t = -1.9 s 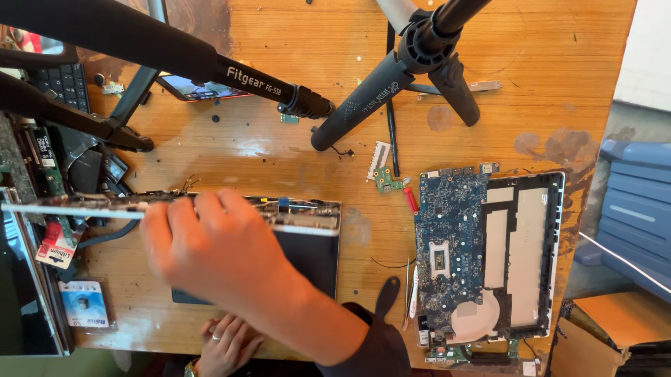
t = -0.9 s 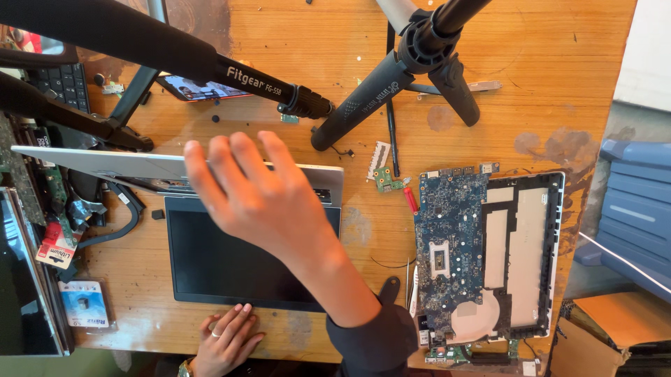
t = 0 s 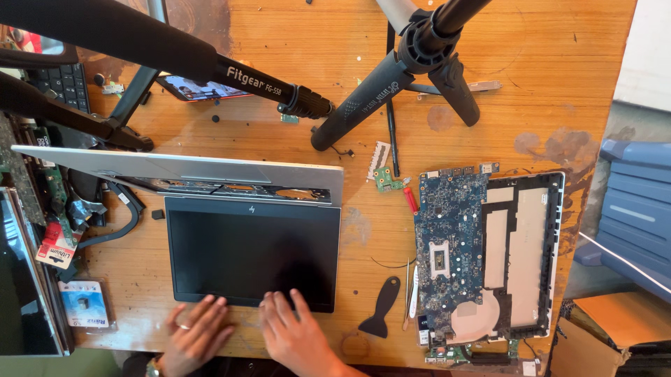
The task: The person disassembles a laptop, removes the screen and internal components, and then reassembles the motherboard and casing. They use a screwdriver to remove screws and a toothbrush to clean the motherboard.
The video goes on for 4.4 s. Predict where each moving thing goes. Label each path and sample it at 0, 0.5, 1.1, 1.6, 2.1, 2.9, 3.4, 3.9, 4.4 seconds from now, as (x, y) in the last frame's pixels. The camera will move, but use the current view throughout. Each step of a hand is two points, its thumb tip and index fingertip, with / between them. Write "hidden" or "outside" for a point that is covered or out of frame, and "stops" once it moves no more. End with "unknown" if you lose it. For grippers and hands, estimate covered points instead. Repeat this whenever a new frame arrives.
left hand: (232, 328)/(224, 308) (218, 332)/(206, 303) (234, 344)/(211, 304) (234, 335)/(214, 305) stops
right hand: (265, 324)/(262, 301) (291, 329)/(293, 313) (243, 329)/(248, 303) (241, 330)/(248, 303) (254, 329)/(260, 303) (259, 329)/(266, 304) (260, 331)/(266, 305) (236, 337)/(254, 306) (228, 342)/(241, 309)

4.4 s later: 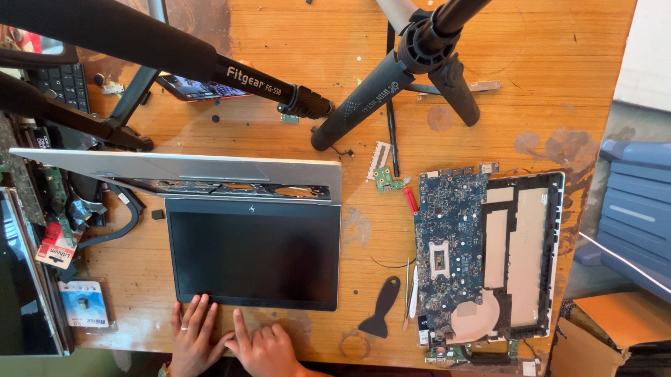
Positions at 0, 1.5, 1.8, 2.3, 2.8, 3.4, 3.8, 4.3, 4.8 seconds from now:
left hand: (231, 332)/(213, 304) (232, 331)/(214, 304) (233, 332)/(214, 304) (233, 332)/(213, 304) (234, 332)/(214, 304) (233, 332)/(214, 305) (233, 332)/(214, 304) (226, 325)/(213, 302) (222, 306)/(213, 293)
right hand: (228, 341)/(241, 309) (232, 341)/(245, 305) (255, 334)/(265, 305) (234, 337)/(245, 306) (257, 333)/(267, 305) (249, 335)/(257, 306) (249, 334)/(256, 305) (272, 318)/(276, 302) (279, 311)/(279, 298)

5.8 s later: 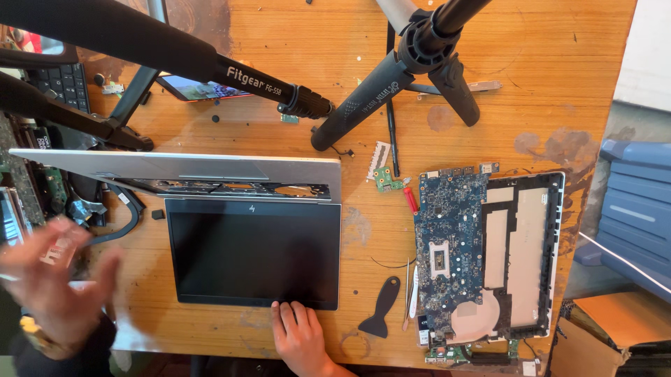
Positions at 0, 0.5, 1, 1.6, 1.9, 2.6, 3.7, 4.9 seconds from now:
silver laptop with exposed chassis: (242, 222) (242, 222) (245, 227) (248, 239) (245, 241) (225, 247) (242, 267) (251, 252)
left hand: (110, 254)/(77, 240) (14, 165)/(44, 162) (11, 162)/(45, 173) (4, 189)/(38, 200) outside/(34, 214) (14, 275)/(42, 271) (133, 330)/(136, 308) (176, 304)/(158, 283)
right hand: (279, 316)/(276, 304) (278, 317)/(276, 303) (278, 317)/(276, 303) (278, 318)/(276, 304) (277, 317)/(276, 303) (277, 320)/(276, 304) (272, 322)/(271, 309) (328, 305)/(349, 286)

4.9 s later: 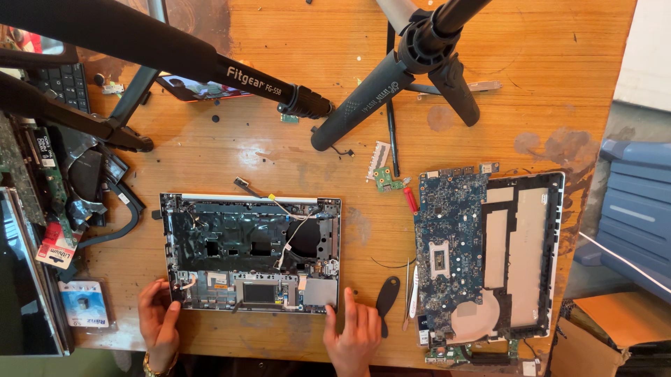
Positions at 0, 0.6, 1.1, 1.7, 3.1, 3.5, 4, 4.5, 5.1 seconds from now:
display cable with yellow tag: (272, 197) (272, 197) (272, 197) (272, 197) (272, 197) (272, 197) (272, 221) (286, 235) (284, 236)
left hand: (177, 304)/(160, 283) (178, 299)/(174, 285) (177, 296)/(175, 275) (206, 245)/(199, 229) (207, 246)/(198, 231) (224, 248)/(220, 234) (234, 238)/(234, 231) (256, 265)/(256, 256) (251, 260)/(254, 250)
right hand: (329, 305)/(350, 287) (330, 304)/(344, 282) (304, 294)/(328, 269) (265, 248)/(275, 219) (332, 217)/(336, 209) (333, 222)/(339, 216) (332, 221)/(330, 213) (323, 229)/(305, 211) (312, 233)/(307, 226)

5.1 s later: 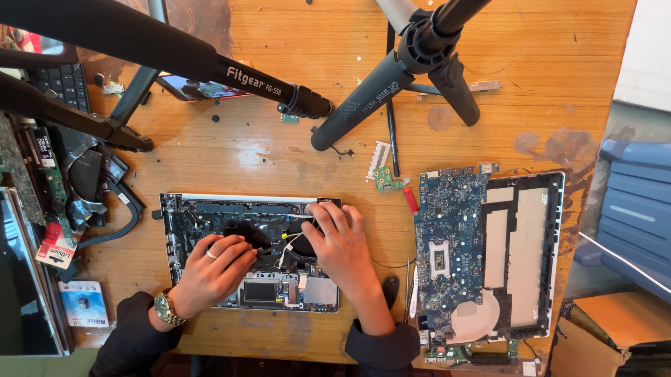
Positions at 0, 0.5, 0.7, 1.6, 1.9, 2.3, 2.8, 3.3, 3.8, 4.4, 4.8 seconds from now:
left hand: (252, 260)/(254, 250) (253, 261)/(250, 248) (257, 265)/(255, 252) (262, 265)/(262, 254) (261, 264)/(262, 254) (269, 259)/(270, 251) (270, 259)/(270, 255) (268, 257)/(264, 254) (266, 260)/(261, 256) (261, 267)/(259, 265) (260, 268)/(258, 265)
right hand: (313, 234)/(307, 226) (314, 232)/(307, 226) (313, 231)/(306, 227) (282, 254)/(279, 247) (285, 251)/(287, 251) (284, 255)/(286, 254) (280, 257)/(278, 251) (274, 256)/(278, 250) (274, 259)/(276, 257) (272, 272)/(273, 266) (269, 272)/(271, 265)

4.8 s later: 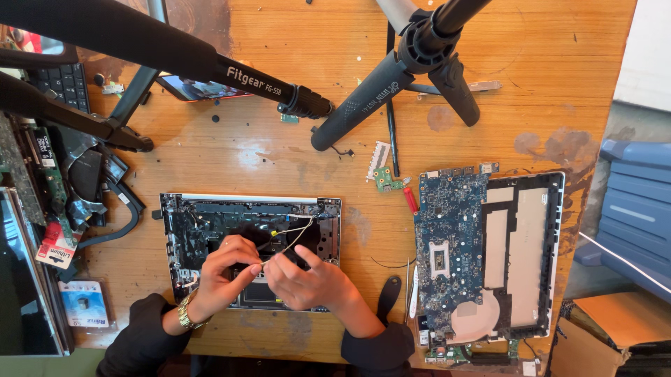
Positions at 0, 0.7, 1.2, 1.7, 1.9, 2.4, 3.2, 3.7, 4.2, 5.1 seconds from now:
blue motherboard: (451, 246) (451, 246) (451, 246) (451, 246) (451, 246) (451, 246) (451, 246) (451, 246) (436, 253) (273, 280)
left hand: (260, 268)/(258, 265) (240, 253)/(232, 236) (245, 259)/(241, 245) (237, 257)/(239, 245) (239, 257)/(240, 246) (244, 266)/(244, 255) (246, 281)/(245, 260) (185, 241)/(175, 223) (186, 238)/(174, 222) (185, 217)/(195, 212)
right hand: (269, 272)/(270, 265) (285, 269)/(282, 260) (288, 271)/(287, 265) (279, 272)/(280, 267) (279, 268)/(276, 262) (285, 266)/(276, 254) (325, 244)/(317, 231) (406, 274)/(472, 250) (400, 282)/(454, 259) (293, 322)/(289, 275)

